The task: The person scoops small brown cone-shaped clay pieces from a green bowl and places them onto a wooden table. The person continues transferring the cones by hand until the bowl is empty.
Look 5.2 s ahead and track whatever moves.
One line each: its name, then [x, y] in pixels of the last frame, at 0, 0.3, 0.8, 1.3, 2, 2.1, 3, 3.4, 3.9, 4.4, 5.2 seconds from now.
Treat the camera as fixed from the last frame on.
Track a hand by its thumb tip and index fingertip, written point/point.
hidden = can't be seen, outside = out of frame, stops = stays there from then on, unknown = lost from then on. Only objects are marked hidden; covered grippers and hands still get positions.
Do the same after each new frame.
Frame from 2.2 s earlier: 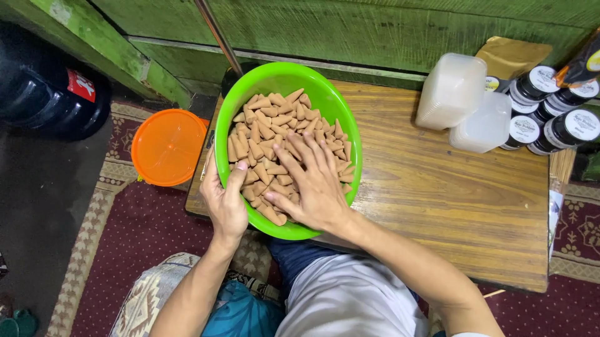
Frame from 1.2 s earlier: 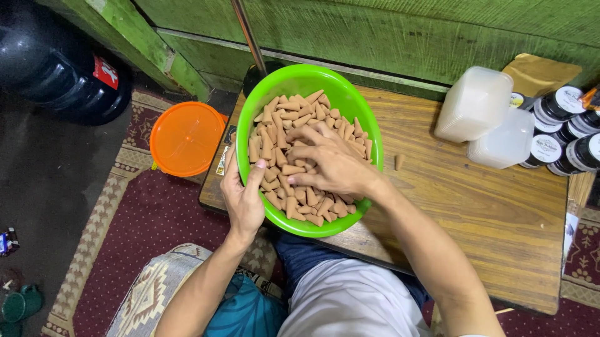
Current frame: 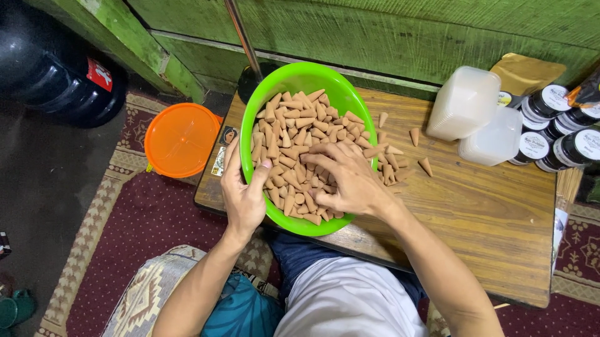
right hand: [314, 197]/[305, 163] [319, 201]/[299, 166] [314, 191]/[298, 167] [359, 160]/[361, 149] [335, 194]/[334, 179] [343, 192]/[343, 186] [307, 201]/[307, 198] [295, 179]/[301, 168] [306, 183]/[294, 172] [366, 169]/[365, 151] [304, 155]/[302, 135]

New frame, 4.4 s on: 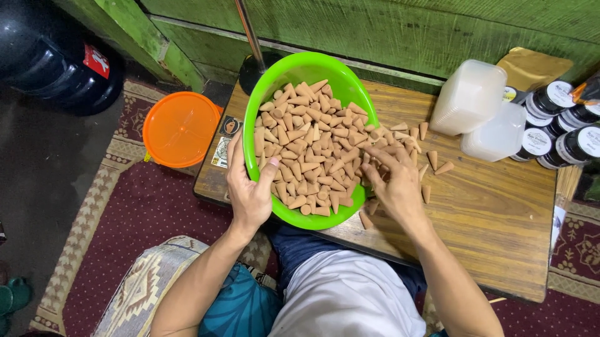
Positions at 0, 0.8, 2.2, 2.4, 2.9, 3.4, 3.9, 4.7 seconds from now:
left hand: [272, 161]/[249, 124] [271, 164]/[247, 125] [274, 165]/[250, 125] [272, 166]/[247, 128] [247, 165]/[246, 134] [243, 165]/[244, 132] stops
right hand: [367, 164]/[366, 145] [304, 149]/[302, 128] [298, 137]/[290, 111] [288, 143]/[278, 111] [260, 170]/[257, 116] [259, 179]/[254, 136] [259, 170]/[256, 144] [261, 164]/[258, 144]

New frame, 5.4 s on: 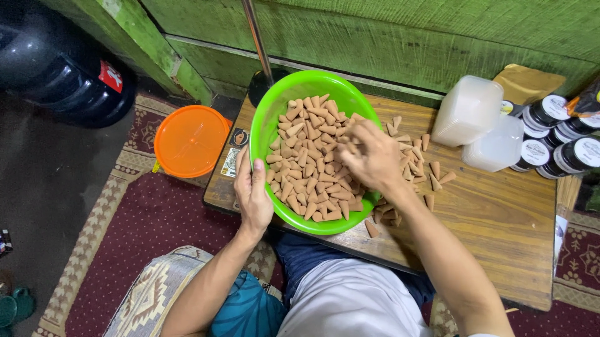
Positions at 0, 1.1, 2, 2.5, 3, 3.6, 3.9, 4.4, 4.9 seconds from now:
left hand: [254, 162]/[255, 134] [264, 163]/[260, 137] [268, 164]/[258, 135] [277, 165]/[258, 132] [285, 170]/[256, 138] [259, 169]/[251, 141] [263, 170]/[253, 143] [271, 169]/[258, 145] [277, 169]/[260, 145]
right hand: [342, 145]/[348, 142] [323, 164]/[324, 163] [307, 144]/[306, 138] [336, 167]/[339, 150] [319, 177]/[319, 172] [293, 195]/[289, 180] [296, 194]/[295, 182] [380, 164]/[401, 143] [364, 174]/[367, 155]

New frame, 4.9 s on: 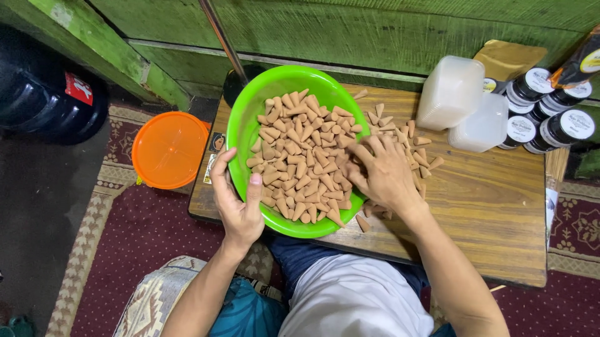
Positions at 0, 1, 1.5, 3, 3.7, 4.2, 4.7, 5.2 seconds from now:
green plastic bowl: [299, 152] [295, 149] [295, 149] [292, 143] [269, 145] [275, 146] [276, 145] [281, 142]
heap of brown clay cones: [308, 157] [303, 155] [303, 155] [301, 149] [279, 149] [284, 151] [282, 150] [286, 147]
right hand: [348, 169]/[350, 149] [355, 156]/[352, 142] [354, 157]/[350, 144] [320, 142]/[323, 116] [287, 166]/[286, 133] [328, 126]/[330, 115] [285, 150]/[281, 126] [279, 149]/[268, 115]

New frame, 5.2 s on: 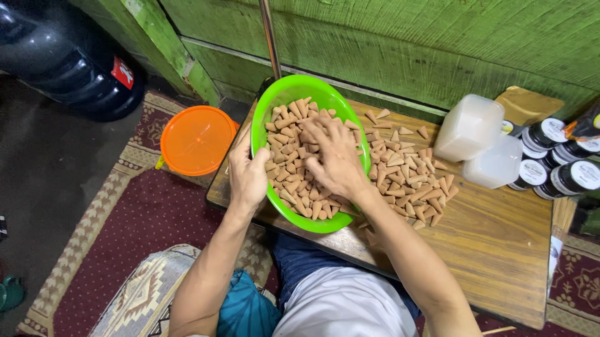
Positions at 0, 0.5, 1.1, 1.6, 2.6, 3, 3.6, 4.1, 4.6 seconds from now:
right hand: [308, 159]/[304, 127] [317, 157]/[317, 138] [298, 193]/[303, 167] [329, 168]/[327, 158] [343, 149]/[347, 142] [279, 202]/[276, 187] [335, 162]/[339, 145] [288, 199]/[276, 162] [290, 198]/[278, 166]

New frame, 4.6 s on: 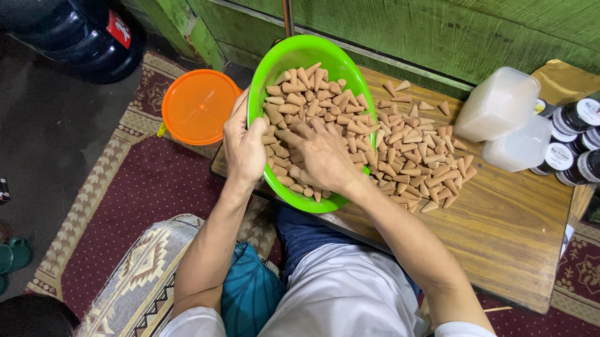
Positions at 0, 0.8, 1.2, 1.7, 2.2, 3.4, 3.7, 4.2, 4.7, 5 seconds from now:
right hand: [294, 171]/[283, 136] [291, 171]/[285, 147] [291, 163]/[284, 139] [353, 139]/[350, 118] [316, 143]/[318, 130] [314, 138]/[314, 119] [312, 138]/[309, 120] [308, 140]/[303, 122] [309, 137]/[307, 128] [311, 137]/[309, 129]

